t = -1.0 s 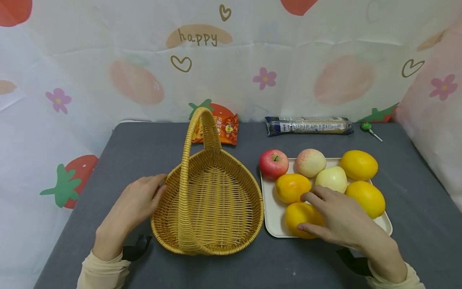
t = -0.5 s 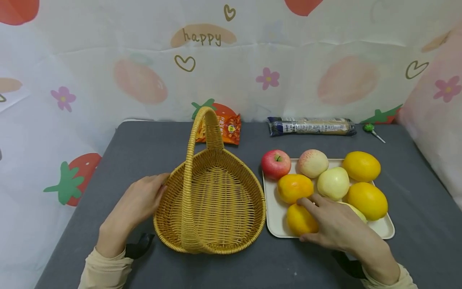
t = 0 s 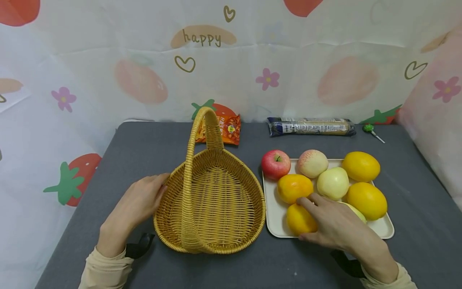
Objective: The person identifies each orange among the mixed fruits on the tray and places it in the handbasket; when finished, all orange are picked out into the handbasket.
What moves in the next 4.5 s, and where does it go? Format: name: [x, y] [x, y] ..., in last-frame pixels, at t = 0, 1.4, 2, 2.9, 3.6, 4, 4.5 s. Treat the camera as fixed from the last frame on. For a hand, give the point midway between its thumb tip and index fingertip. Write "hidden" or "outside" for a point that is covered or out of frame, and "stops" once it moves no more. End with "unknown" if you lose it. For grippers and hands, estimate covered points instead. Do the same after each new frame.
orange: [304, 219] [298, 197] [262, 189] [233, 208] [233, 214] stops
right hand: [291, 216] [286, 194] [254, 188] [225, 203] [225, 209] stops

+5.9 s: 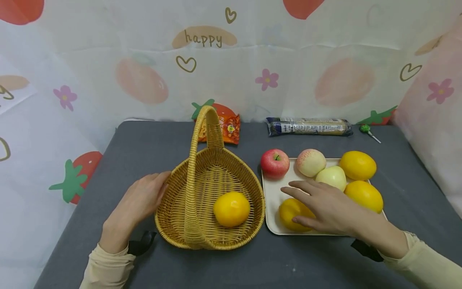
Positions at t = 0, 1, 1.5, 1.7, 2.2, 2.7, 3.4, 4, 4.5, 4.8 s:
orange: [297, 214] [296, 215] [295, 214] [296, 208] [286, 181] [244, 167] [227, 177] [229, 185] stops
right hand: [280, 199] [285, 210] [284, 209] [284, 204] [276, 180] [238, 167] [219, 175] [222, 182] [222, 182] [227, 179]

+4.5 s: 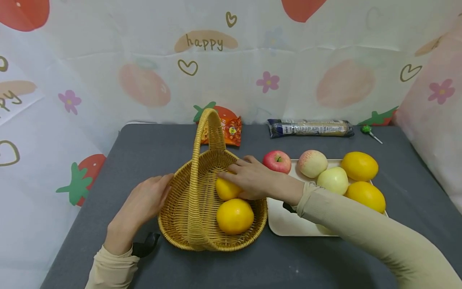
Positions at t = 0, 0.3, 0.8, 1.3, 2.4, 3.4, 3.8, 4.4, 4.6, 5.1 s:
orange: [366, 198] [366, 198] [366, 198] [366, 198] [366, 198] [365, 200] [365, 201] [372, 193] [372, 184] [342, 173]
right hand: [224, 183] [229, 180] [288, 153] [355, 166] [350, 184] [347, 190] [347, 190] [354, 184] [355, 177] [327, 168]

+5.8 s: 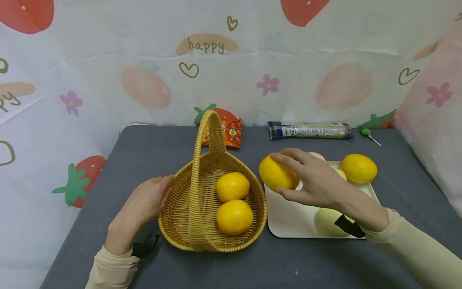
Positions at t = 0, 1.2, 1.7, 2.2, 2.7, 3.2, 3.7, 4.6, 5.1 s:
orange: [279, 173] [197, 177] [192, 186] [196, 188] stops
right hand: [270, 171] [194, 178] [188, 186] [192, 188] [197, 182] [197, 181] [198, 181] [242, 171] [293, 161]

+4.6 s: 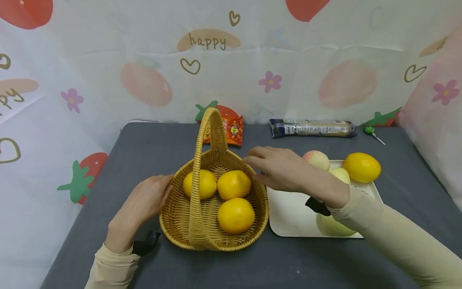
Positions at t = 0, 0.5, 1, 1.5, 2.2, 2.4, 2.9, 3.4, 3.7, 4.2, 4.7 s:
orange: [362, 167] [362, 167] [362, 167] [362, 167] [361, 166] [361, 166] [361, 166] [365, 160] [356, 153] [314, 153] [263, 166]
right hand: [244, 170] [296, 160] [340, 152] [347, 161] [344, 163] [343, 163] [343, 164] [348, 159] [340, 154] [299, 155] [252, 168]

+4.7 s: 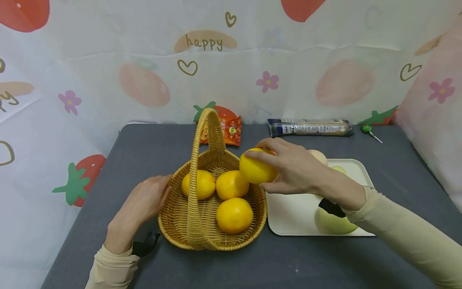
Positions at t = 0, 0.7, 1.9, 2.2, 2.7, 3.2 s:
orange: [259, 166] [216, 192] [200, 212] [201, 215] [204, 217] hidden
right hand: [250, 168] [210, 193] [196, 211] [203, 212] [207, 210] unknown

